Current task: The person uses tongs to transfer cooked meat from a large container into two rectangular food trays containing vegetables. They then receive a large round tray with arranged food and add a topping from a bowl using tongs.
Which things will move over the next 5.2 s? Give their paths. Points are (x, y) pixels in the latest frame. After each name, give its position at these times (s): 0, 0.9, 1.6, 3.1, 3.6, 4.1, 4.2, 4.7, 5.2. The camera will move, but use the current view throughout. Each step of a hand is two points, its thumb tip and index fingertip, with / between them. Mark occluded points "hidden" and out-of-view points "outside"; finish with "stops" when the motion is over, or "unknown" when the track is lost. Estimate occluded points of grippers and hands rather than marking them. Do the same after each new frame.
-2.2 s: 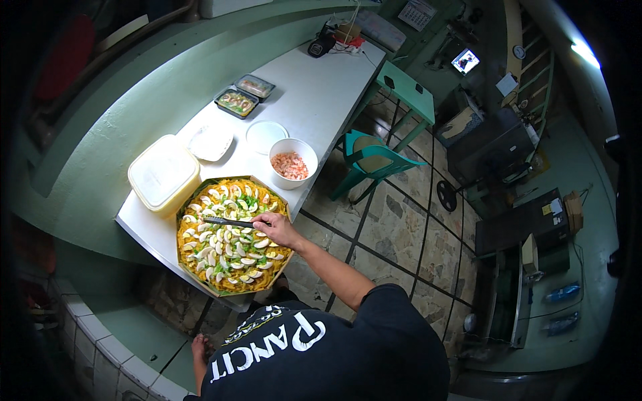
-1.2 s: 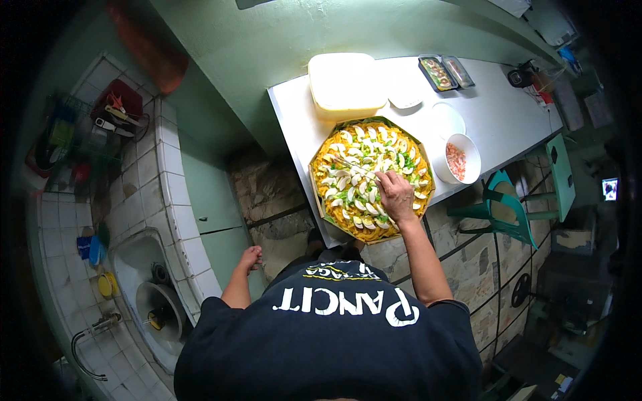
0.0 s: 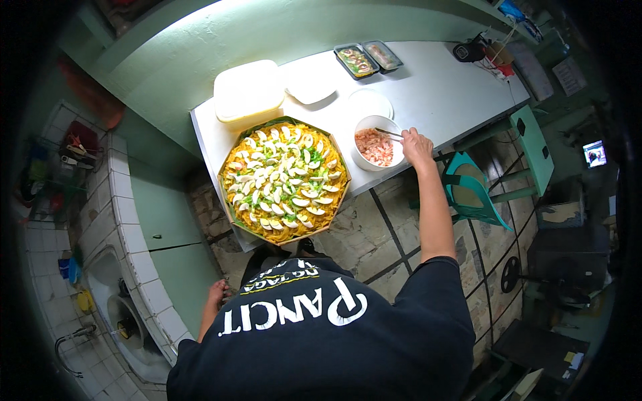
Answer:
metal tongs: (392, 135) (355, 208) (399, 145) (401, 145) (393, 146) (320, 192) (300, 215) (377, 135) (389, 140)
left hand: (223, 280)/(225, 277) (226, 267)/(228, 265) (227, 270)/(229, 268) (230, 278)/(232, 277) (231, 270)/(232, 269) (234, 276)/(236, 274) (235, 274)/(237, 273) (233, 279)/(235, 278) (228, 274)/(229, 273)
right hand: (403, 139)/(406, 138) (376, 215)/(375, 215) (410, 153)/(414, 155) (417, 150)/(418, 153) (405, 151)/(410, 154) (349, 196)/(346, 191) (327, 213)/(325, 209) (397, 154)/(396, 156) (399, 145)/(403, 147)

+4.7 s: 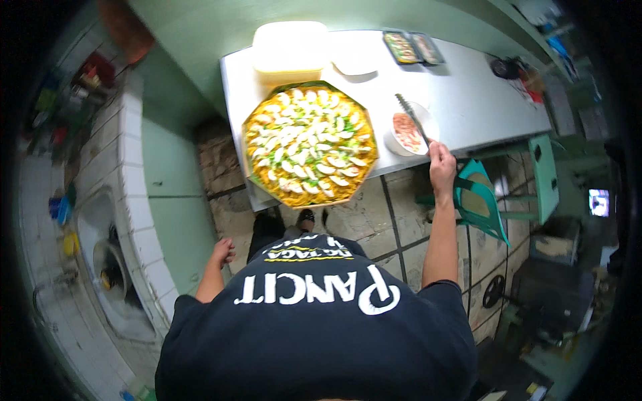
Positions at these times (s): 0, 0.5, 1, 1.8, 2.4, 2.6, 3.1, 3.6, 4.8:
metal tongs: (415, 120) (421, 129) (421, 130) (365, 195) (430, 148) (429, 143) (434, 141) (434, 138) (395, 105)
right hand: (432, 144)/(429, 145) (430, 136)/(433, 139) (434, 136)/(436, 139) (388, 208)/(386, 205) (445, 160)/(444, 161) (440, 149)/(443, 153) (453, 153)/(453, 153) (448, 150)/(449, 151) (413, 123)/(409, 126)

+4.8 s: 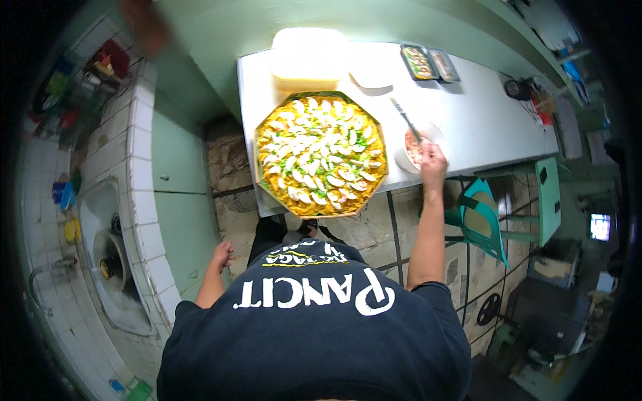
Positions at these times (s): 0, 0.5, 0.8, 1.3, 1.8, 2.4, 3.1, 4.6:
metal tongs: (408, 122) (440, 158) (437, 157) (435, 162) (366, 150) (337, 144) (322, 156) (444, 149)
left hand: (229, 243)/(231, 243) (229, 229)/(230, 227) (227, 228)/(228, 226) (229, 234)/(230, 232) (233, 237)/(234, 236) (232, 245)/(233, 244) (232, 244)/(233, 242) (231, 235)/(233, 234)
right hand: (425, 142)/(421, 144) (453, 169)/(455, 169) (448, 166)/(451, 170) (446, 168)/(448, 174) (389, 164)/(388, 160) (356, 153)/(357, 153) (348, 161)/(349, 161) (459, 166)/(459, 167)

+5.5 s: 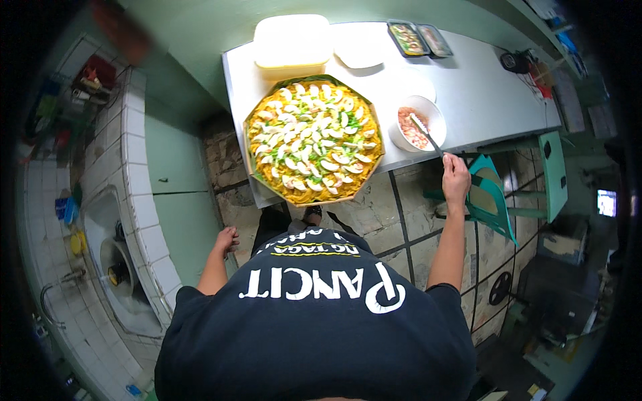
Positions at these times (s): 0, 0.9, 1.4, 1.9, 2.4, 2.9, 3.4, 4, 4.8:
metal tongs: (429, 137) (378, 152) (414, 128) (398, 120) (381, 110) (364, 126) (441, 137) (438, 133) (389, 148)
right hand: (447, 156)/(447, 154) (402, 165)/(401, 164) (435, 145)/(433, 144) (415, 130)/(416, 132) (395, 120)/(400, 120) (385, 134)/(385, 135) (454, 144)/(457, 147) (457, 146)/(457, 147) (412, 160)/(413, 166)

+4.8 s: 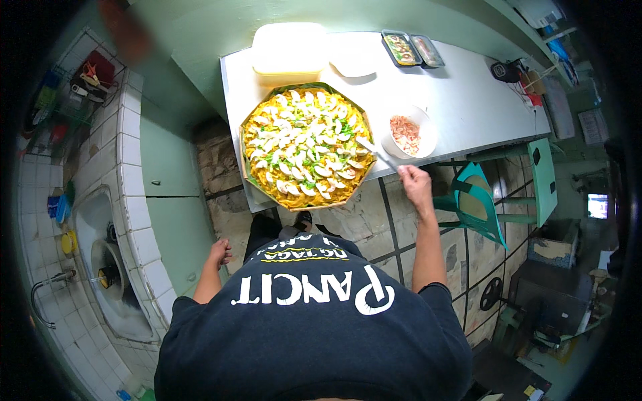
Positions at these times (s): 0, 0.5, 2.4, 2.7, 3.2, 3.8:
metal tongs: (381, 154) (429, 140) (421, 142) (421, 139) (429, 134) (430, 134)
right hand: (403, 166)/(404, 172) (440, 148)/(443, 153) (435, 148)/(437, 153) (431, 145)/(434, 149) (435, 140)/(438, 144) (444, 143)/(444, 148)

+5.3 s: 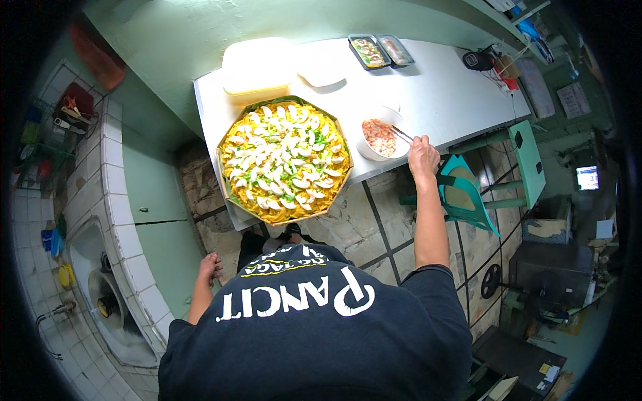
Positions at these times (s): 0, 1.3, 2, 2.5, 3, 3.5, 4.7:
metal tongs: (402, 134) (325, 170) (423, 104) (392, 88) (380, 138) (426, 111) (476, 243)
round white tub of shrimp: (384, 134) (384, 134) (384, 134) (384, 134) (384, 134) (394, 129) (449, 220)
round translucent white lid: (379, 98) (379, 98) (379, 98) (379, 98) (397, 115) (390, 124) (442, 216)
left hand: (215, 253)/(217, 252) (221, 258)/(223, 258) (176, 212)/(177, 209) (355, 155)/(340, 146) (336, 104)/(324, 98) (411, 144)/(401, 108) (447, 206)/(441, 200)
right hand: (416, 143)/(417, 145) (349, 178)/(348, 169) (414, 120)/(413, 126) (395, 105)/(398, 106) (401, 138)/(397, 128) (412, 124)/(410, 125) (466, 242)/(461, 239)

